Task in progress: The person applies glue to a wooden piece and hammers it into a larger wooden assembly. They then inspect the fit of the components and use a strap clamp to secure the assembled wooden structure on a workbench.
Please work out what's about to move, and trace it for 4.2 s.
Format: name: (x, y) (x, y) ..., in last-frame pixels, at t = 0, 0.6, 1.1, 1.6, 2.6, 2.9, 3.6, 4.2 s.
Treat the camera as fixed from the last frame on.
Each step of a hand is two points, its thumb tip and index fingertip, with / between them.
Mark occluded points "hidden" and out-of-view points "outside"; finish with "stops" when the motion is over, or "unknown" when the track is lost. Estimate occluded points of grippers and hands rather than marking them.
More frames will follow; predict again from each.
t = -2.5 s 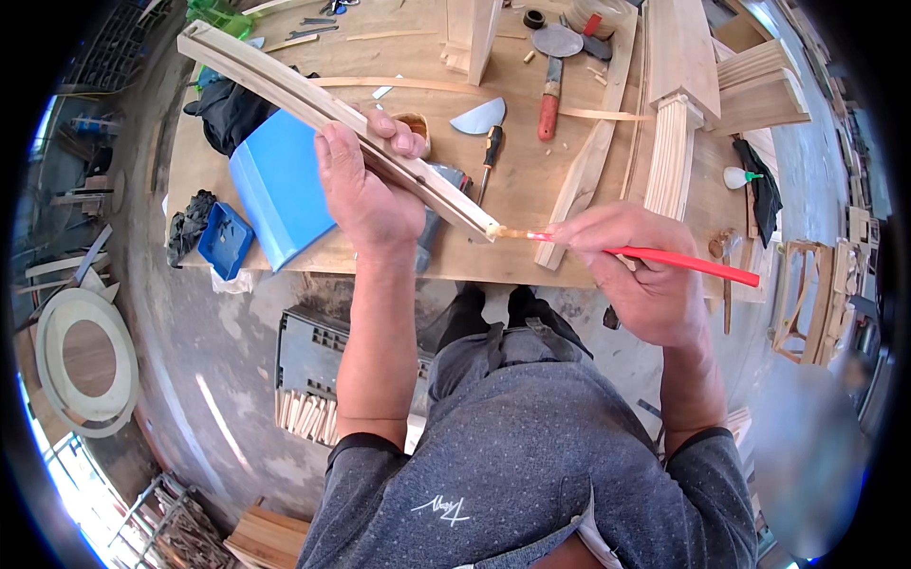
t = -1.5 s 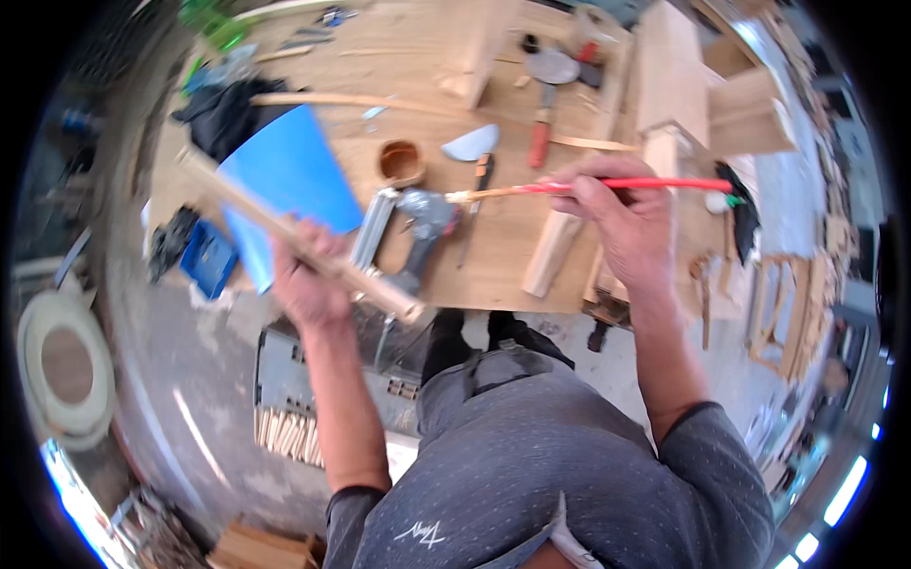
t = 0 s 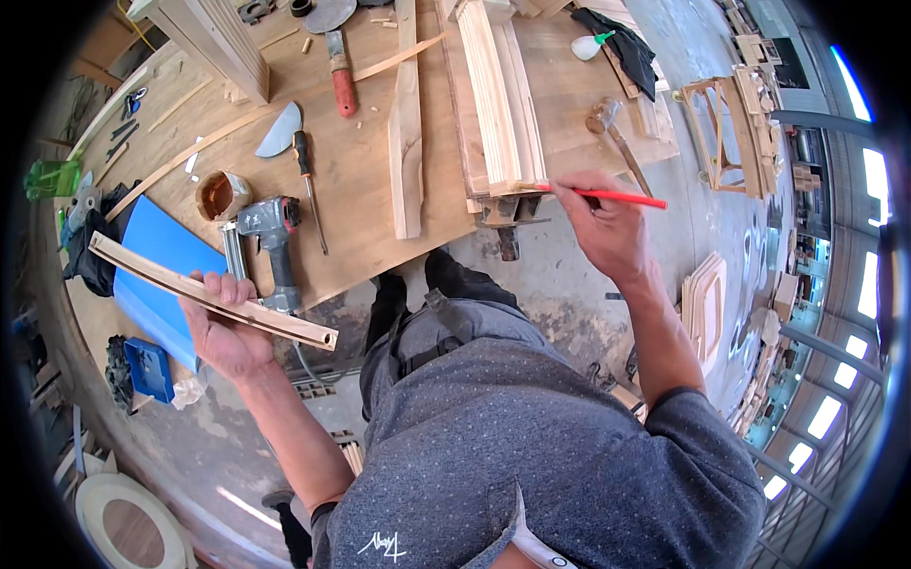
grooved wooden strip: (211, 299) (211, 295) (209, 283) (211, 273) (214, 264) (214, 270) (209, 298) (209, 288)
red glue brush: (587, 192) (614, 176) (602, 21) outside outside outside outside (225, 176)
left hand: (181, 298)/(197, 276) (183, 295)/(200, 273) (190, 284)/(205, 263) (192, 277)/(206, 256) (194, 266)/(208, 244) (194, 274)/(209, 251) (197, 310)/(209, 285) (218, 301)/(226, 287)
right hand: (564, 188)/(561, 183) (586, 165)/(589, 177) (576, 24)/(578, 26) outside outside outside (400, 7)/(399, 2) (259, 178)/(263, 147)

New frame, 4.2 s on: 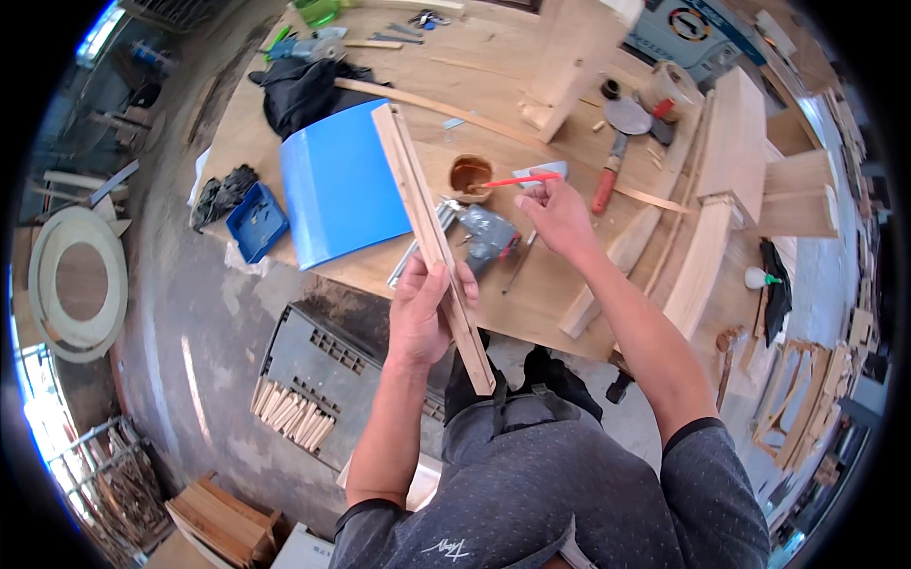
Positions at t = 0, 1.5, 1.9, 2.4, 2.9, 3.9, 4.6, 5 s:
grooved wooden strip: (434, 245) (682, 263) (688, 266) (687, 274) (692, 269) (682, 270) stops
wooden mallet: (726, 353) (719, 355) (788, 258) (768, 221) (768, 212) (779, 213) (791, 211) (771, 219)
left hand: (437, 263)/(446, 257) (686, 270)/(682, 240) (691, 273)/(689, 242) (688, 276)/(688, 240) (693, 279)/(690, 241) (684, 275)/(685, 242) stops
right hand: (519, 199)/(531, 177) (711, 367)/(709, 362) (767, 291)/(772, 261) (755, 250)/(761, 217) (757, 249)/(763, 215) (757, 248)/(767, 211) (760, 246)/(772, 208) (749, 250)/(757, 213)

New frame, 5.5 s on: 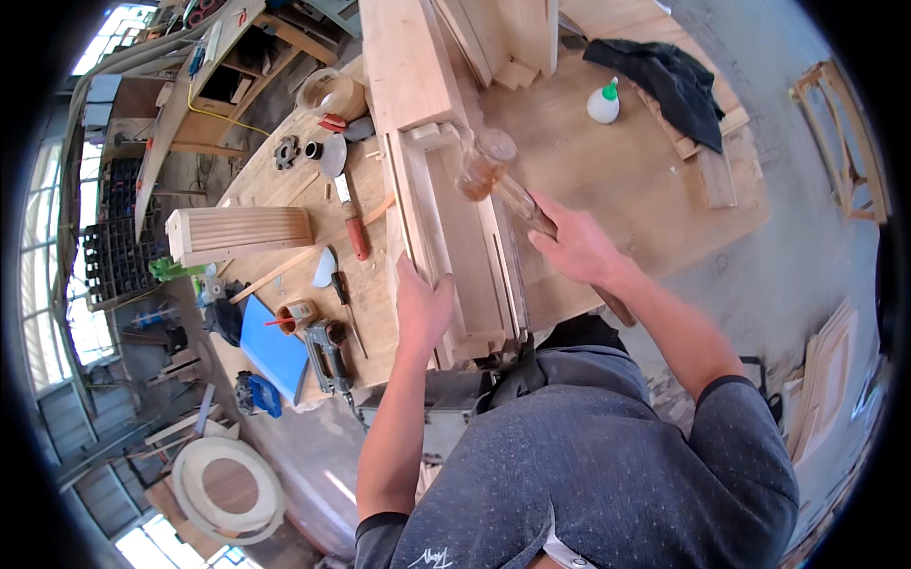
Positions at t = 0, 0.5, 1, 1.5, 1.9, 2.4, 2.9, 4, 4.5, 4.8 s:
grooved wooden strip: (416, 249) (401, 257) (426, 257) (442, 237) (442, 249) (443, 240) (434, 255) (441, 246) (446, 242) (438, 238)
wooden mallet: (512, 192) (514, 226) (516, 295) (498, 347) (510, 345) (514, 342) (512, 347) (533, 339) (552, 317) (460, 155)
left hand: (444, 274)/(416, 258) (430, 290)/(407, 289) (460, 280)/(443, 255) (471, 268)/(462, 262) (458, 276)/(455, 257) (459, 264)/(454, 249) (450, 278)/(451, 270) (463, 271)/(457, 258) (467, 265)/(459, 257) (458, 277)/(450, 259)
right hand: (536, 236)/(531, 191) (537, 271)/(534, 234) (544, 335)/(534, 299) (524, 380)/(508, 341) (534, 377)/(522, 339) (539, 377)/(523, 337) (535, 385)/(521, 343) (531, 379)/(517, 344) (542, 360)/(544, 328) (488, 205)/(494, 152)

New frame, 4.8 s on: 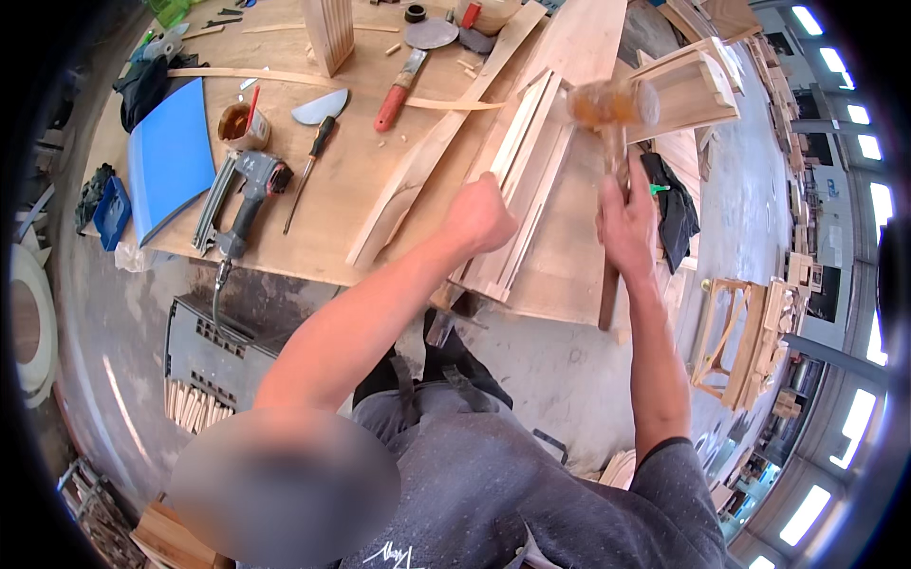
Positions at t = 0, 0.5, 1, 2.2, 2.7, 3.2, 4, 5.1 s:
grooved wooden strip: (505, 171) (505, 175) (499, 177) (512, 180) (508, 172) (515, 172) (481, 169) (433, 157)
wooden mallet: (613, 142) (628, 95) (581, 114) (553, 204) (594, 266) (574, 315) (586, 313) (625, 263)
left hand: (499, 214)/(488, 195) (491, 216)/(484, 198) (498, 215)/(486, 197) (492, 237)/(471, 219) (515, 224)/(484, 211) (521, 215)/(498, 206) (504, 205)/(486, 181) (475, 181)/(455, 162)
right hand: (607, 186)/(625, 161) (604, 124)/(627, 105) (581, 151)/(602, 123) (560, 248)/(586, 209) (571, 305)/(603, 268) (539, 342)/(560, 306) (556, 339)/(575, 305) (604, 290)/(607, 278)

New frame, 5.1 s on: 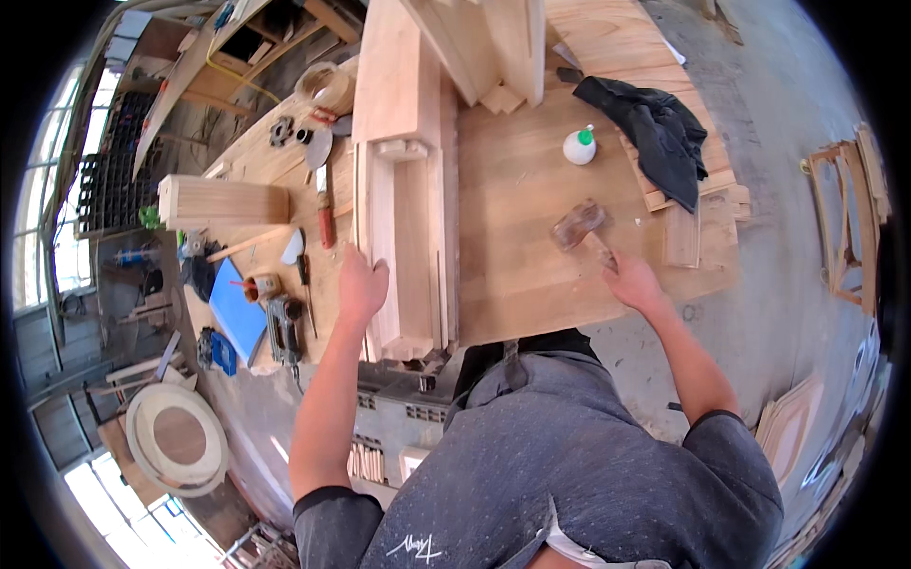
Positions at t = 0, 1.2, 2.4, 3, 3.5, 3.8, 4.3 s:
grooved wooden strip: (364, 249) (406, 235) (408, 228) (421, 231) (544, 221) (599, 265) (587, 266)
wooden mallet: (594, 242) (571, 251) stops
fluted wooden assembly: (406, 249) (406, 249) (407, 251) (394, 255) (433, 240) (529, 253) (533, 243)
left hand: (382, 262)/(363, 256) (461, 369)/(465, 360) (435, 361)/(452, 360) (441, 365)/(448, 360) (429, 362)/(432, 359) (431, 351)/(436, 343) (430, 353)/(416, 338)
right hand: (603, 273)/(606, 256) (445, 273)/(474, 226) (374, 237)/(398, 248) (379, 237)/(401, 245) (446, 296)/(447, 241) (527, 313)/(538, 277) (524, 307)/(531, 279)

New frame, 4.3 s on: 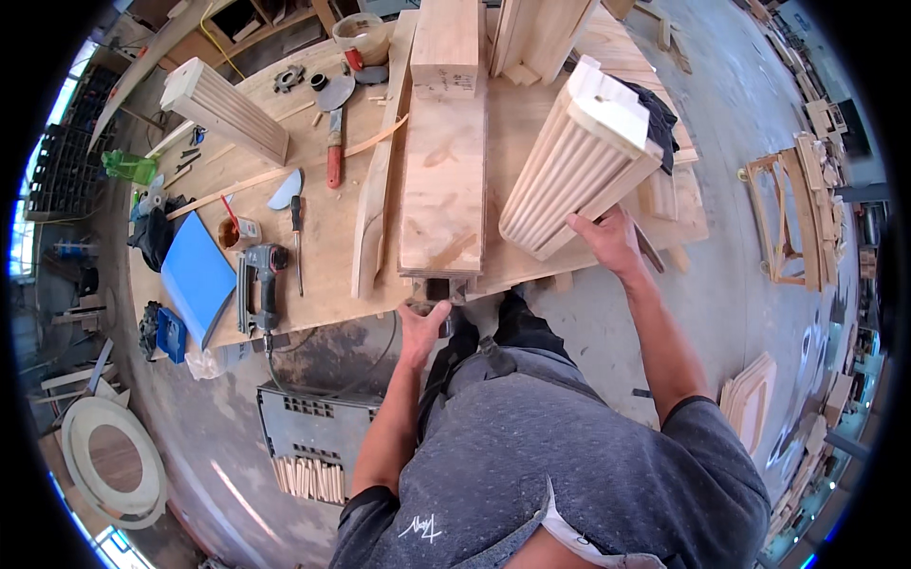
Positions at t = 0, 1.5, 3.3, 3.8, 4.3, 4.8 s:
grooved wooden strip: (605, 202) (546, 217) (615, 242) (548, 141) (562, 175) (567, 178)
wooden mallet: (648, 250) (633, 183) stops
fluted wooden assembly: (581, 164) (523, 168) (570, 161) (558, 161) (543, 182) (547, 190)
left hand: (446, 303)/(419, 295) (570, 226)/(502, 158) (607, 223)/(511, 133) (570, 228)/(530, 158) (566, 247)/(536, 189) (579, 249)/(542, 193)
right hand: (573, 219)/(574, 199) (639, 218)/(640, 207) (575, 126)/(581, 118) (635, 135)/(616, 132) (652, 170)/(639, 171) (657, 171)/(644, 171)

